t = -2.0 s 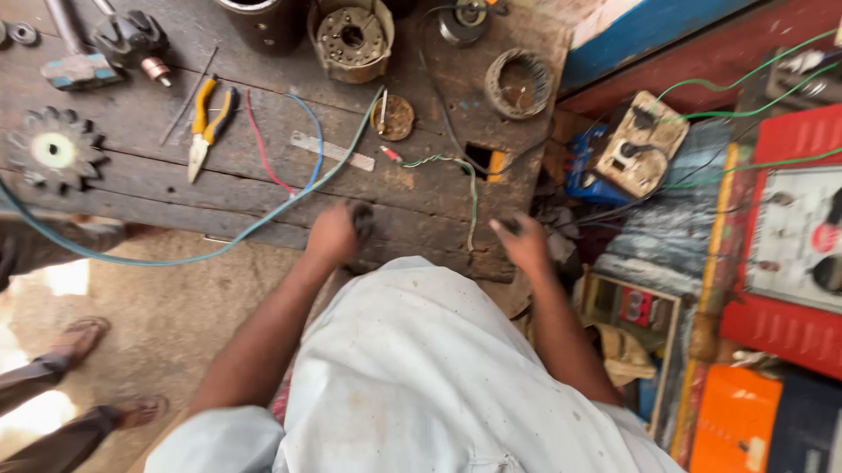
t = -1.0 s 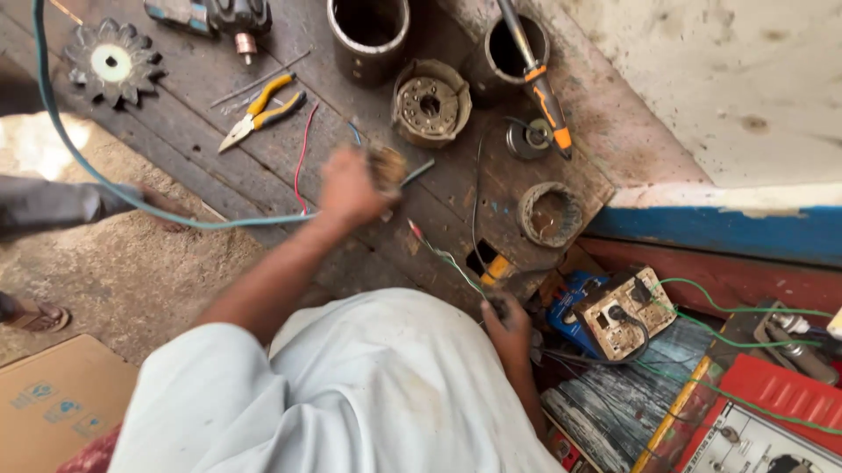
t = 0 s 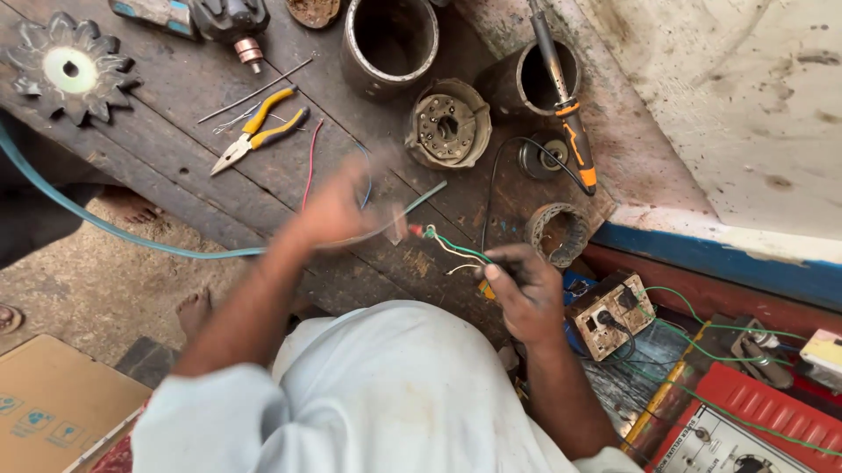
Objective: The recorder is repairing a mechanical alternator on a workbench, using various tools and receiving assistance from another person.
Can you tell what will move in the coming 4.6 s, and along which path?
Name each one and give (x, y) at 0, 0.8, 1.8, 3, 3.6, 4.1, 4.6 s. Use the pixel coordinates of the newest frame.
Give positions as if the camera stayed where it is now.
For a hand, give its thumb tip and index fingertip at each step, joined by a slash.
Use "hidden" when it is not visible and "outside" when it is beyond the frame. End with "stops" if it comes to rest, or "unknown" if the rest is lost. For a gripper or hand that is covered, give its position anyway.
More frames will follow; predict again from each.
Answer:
round grey alternator rear housing: (449, 126) (449, 126) (449, 126) (497, 172) (453, 238) (439, 241) (433, 231)
green and white test wire with red tip: (454, 247) (460, 314) (475, 394) (449, 427) stops
left hand: (399, 215)/(391, 151) (394, 267)/(393, 253) (460, 320)/(457, 315) (347, 213)/(344, 192) (352, 240)/(363, 219) (414, 280)/(393, 254) (408, 249)/(406, 227)
right hand: (489, 267)/(489, 256) (483, 293)/(476, 283) (468, 303)/(464, 306) (526, 225)/(521, 209) (495, 270)/(476, 258) (458, 295)/(464, 270) (484, 248)/(485, 240)

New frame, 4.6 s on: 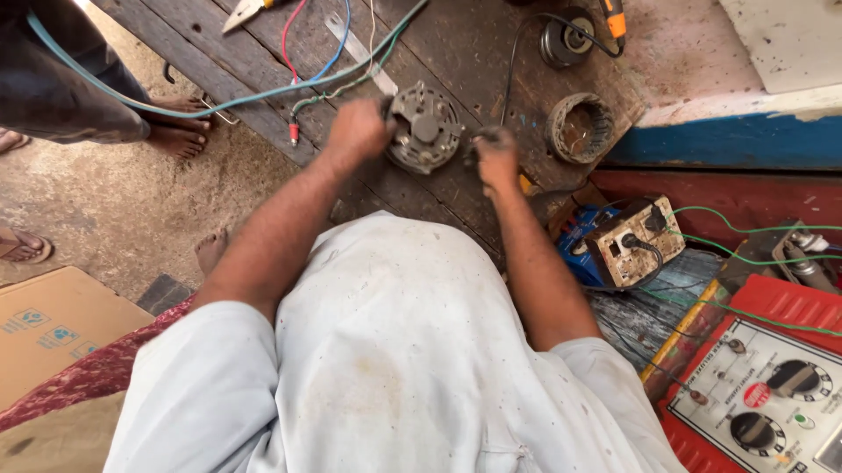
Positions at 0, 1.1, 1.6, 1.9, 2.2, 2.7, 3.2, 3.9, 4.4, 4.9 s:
left hand: (392, 119)/(391, 99) (364, 193)/(358, 173) (400, 174)/(396, 144) (429, 160)/(431, 143) (420, 175)/(421, 160) (420, 172)/(419, 159) (409, 164)/(406, 150) (413, 161)/(409, 149) (411, 169)/(415, 150) (415, 164)/(412, 146)
right hand: (476, 138)/(478, 130) (432, 145)/(449, 145) (431, 151)/(451, 147) (435, 155)/(440, 148) (426, 164)/(437, 154) (430, 163)/(433, 156) (455, 156)/(449, 152) (450, 153)/(445, 151) (454, 144)/(446, 145) (450, 99)/(446, 98)

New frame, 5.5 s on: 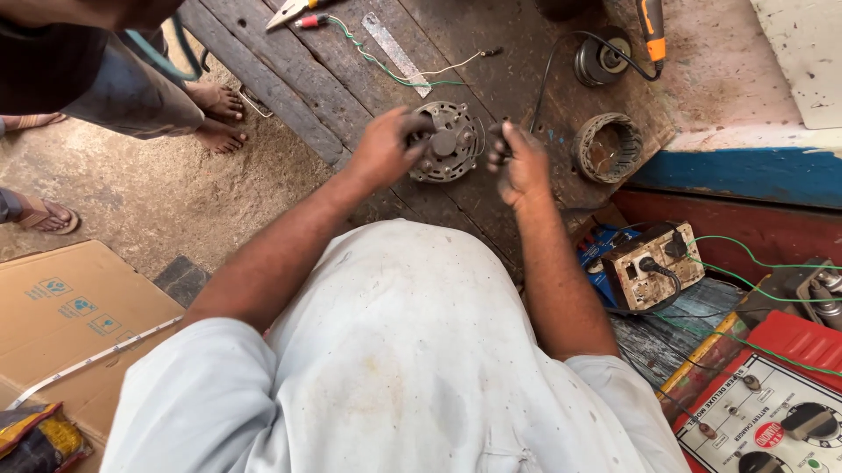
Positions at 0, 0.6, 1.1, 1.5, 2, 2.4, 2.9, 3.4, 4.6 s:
round grey alternator rear housing: (443, 142) (439, 139) (441, 132) (437, 108) stops
green and white test wire with red tip: (385, 68) (385, 68) (385, 68) (385, 68) (385, 68) (385, 68) (386, 53) (521, 42) (531, 26)
yellow-handled pliers: (295, 8) (295, 8) (295, 8) (295, 8) (295, 8) outside outside outside outside
left hand: (427, 143)/(430, 129) (427, 177)/(431, 158) (424, 153)/(431, 137) (330, 44)/outside outside outside outside (497, 0)/outside outside
right hand: (504, 126)/(497, 134) (464, 140)/(480, 133) (467, 143)/(482, 132) (525, 158)/(527, 162) (524, 176)/(524, 183) (521, 174)/(520, 180) (525, 173)/(522, 180) (538, 181)/(535, 185) (542, 179)/(540, 184)

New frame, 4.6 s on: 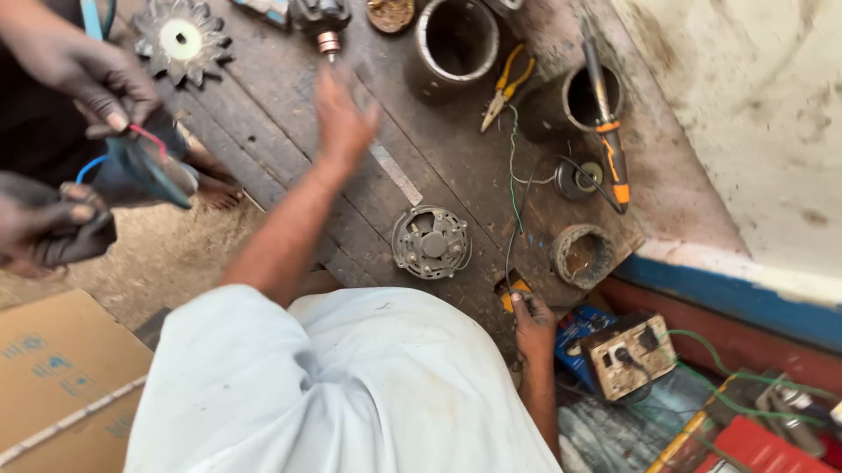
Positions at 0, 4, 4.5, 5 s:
small steel ball bearing: hidden (298, 25) (325, 187) (332, 231)
left hand: (377, 98)/(360, 67) (312, 57)/(298, 26) (336, 199)/(318, 168) (344, 250)/(330, 215)

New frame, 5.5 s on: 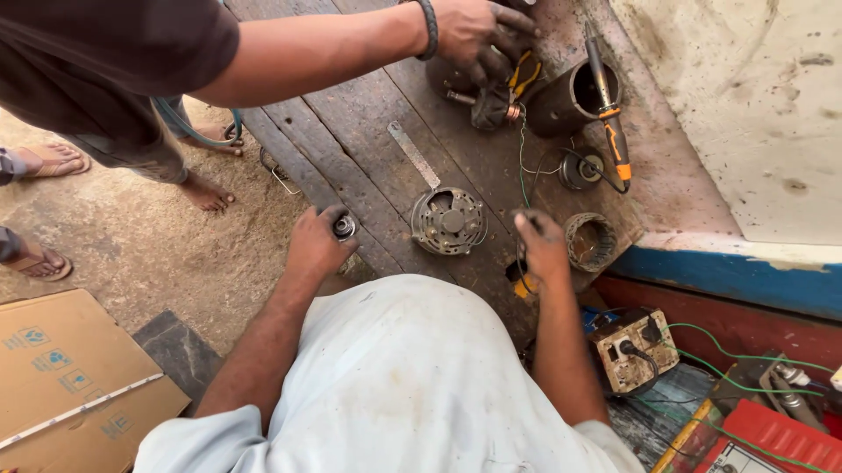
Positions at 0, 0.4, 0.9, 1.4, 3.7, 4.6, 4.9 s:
small steel ball bearing: (343, 227) (343, 235) (363, 246) (262, 135) hidden hidden hidden
toothed metal alternator fan: (470, 55) (470, 55) (470, 55) (470, 55) outside outside outside
left hand: (354, 242)/(343, 209) (353, 249)/(338, 220) (372, 264)/(360, 228) (283, 145)/(255, 111) outside (227, 15)/outside (306, 42)/(297, 33)
right hand: (516, 219)/(515, 216) (491, 153)/(479, 149) (455, 205)/(446, 198) (502, 243)/(497, 238) outside/(526, 8) outside (375, 88)/(375, 60)

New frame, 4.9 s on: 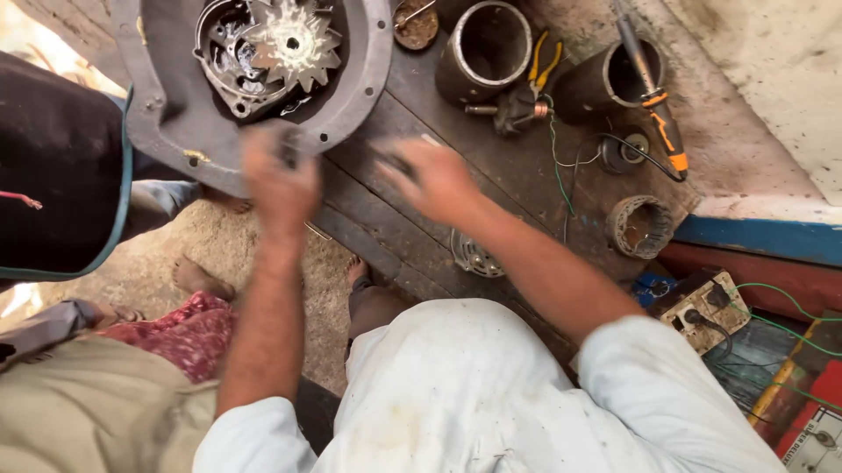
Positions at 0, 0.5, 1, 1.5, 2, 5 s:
alternator rotor with copper slip rings: (513, 112) (513, 112) (513, 112) (513, 112) (531, 101) hidden
left hand: (306, 137)/(295, 132) (478, 162)/(476, 148) (470, 182)/(485, 190) (349, 75)/(344, 68) (511, 143)/(535, 92) unknown
right hand: (380, 170)/(374, 143) (635, 214)/(567, 204) (598, 231)/(523, 201) (551, 246)/(538, 236) (569, 254)/(562, 242) (554, 267)/(552, 257)

